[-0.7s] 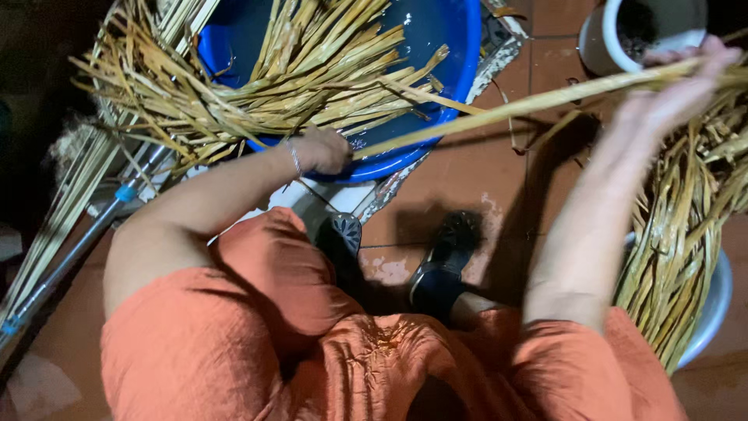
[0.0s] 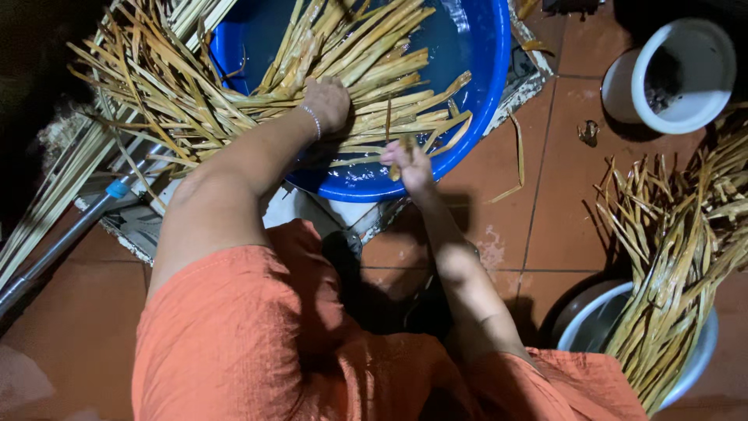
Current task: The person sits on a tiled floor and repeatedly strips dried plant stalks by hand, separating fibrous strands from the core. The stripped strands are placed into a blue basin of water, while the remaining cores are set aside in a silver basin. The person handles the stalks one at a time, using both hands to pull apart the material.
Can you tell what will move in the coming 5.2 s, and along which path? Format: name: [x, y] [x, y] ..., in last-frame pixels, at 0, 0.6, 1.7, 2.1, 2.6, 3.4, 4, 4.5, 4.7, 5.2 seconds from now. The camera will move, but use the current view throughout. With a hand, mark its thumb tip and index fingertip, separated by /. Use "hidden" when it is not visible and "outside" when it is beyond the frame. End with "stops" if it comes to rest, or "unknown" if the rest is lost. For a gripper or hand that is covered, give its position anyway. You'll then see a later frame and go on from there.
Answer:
long flat yellow dried stalk: [356, 84] [396, 118] [402, 20] [492, 65] [493, 79] [506, 92] [529, 109] [522, 111] [509, 102] [535, 98]
small bunch of tan dried stalks: [396, 158] [452, 144] [495, 157] [510, 140] [510, 150] [502, 152] [512, 143] [509, 144] [492, 145] [510, 142]
left hand: [342, 104]/[341, 94] [386, 133]/[390, 127] [463, 62]/[483, 44] [512, 71]/[507, 85] [498, 84]/[504, 76] [495, 97]/[508, 86] [523, 124]/[545, 97] [526, 115]/[530, 105] [522, 96]/[525, 95] [541, 108]/[559, 89]
right hand: [398, 147]/[390, 146] [484, 104]/[468, 98] [560, 134]/[537, 93] [588, 117]/[583, 89] [558, 104]/[555, 104] [535, 119]/[529, 124] [547, 128]/[547, 109] [542, 132]/[540, 115] [530, 128]/[527, 118] [556, 104]/[552, 99]

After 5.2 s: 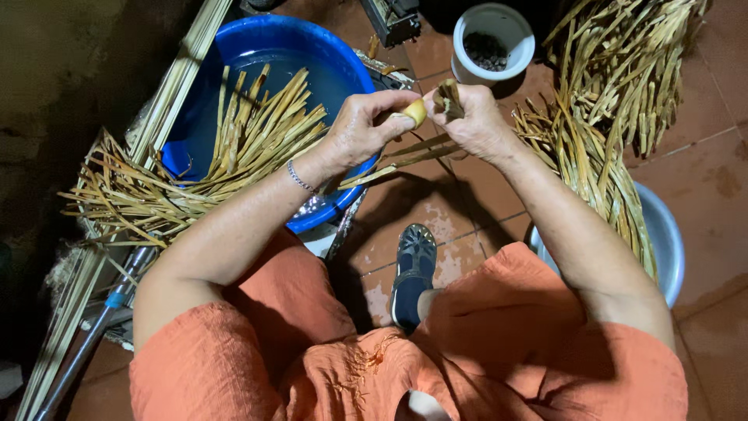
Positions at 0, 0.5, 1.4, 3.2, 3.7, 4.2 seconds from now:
long flat yellow dried stalk: [410, 115] [407, 121] [421, 100] [484, 140] [484, 152] [480, 156]
small bunch of tan dried stalks: [415, 153] [405, 160] [416, 150] [494, 106] [491, 118] [488, 134]
left hand: [412, 120]/[420, 101] [408, 116]/[403, 112] [415, 121]/[422, 83] [422, 168]/[411, 186] [376, 191]/[367, 198] [342, 214]/[344, 213]
right hand: [432, 112]/[428, 110] [427, 131]/[418, 124] [467, 58]/[449, 52] [657, 59]/[654, 59] unknown

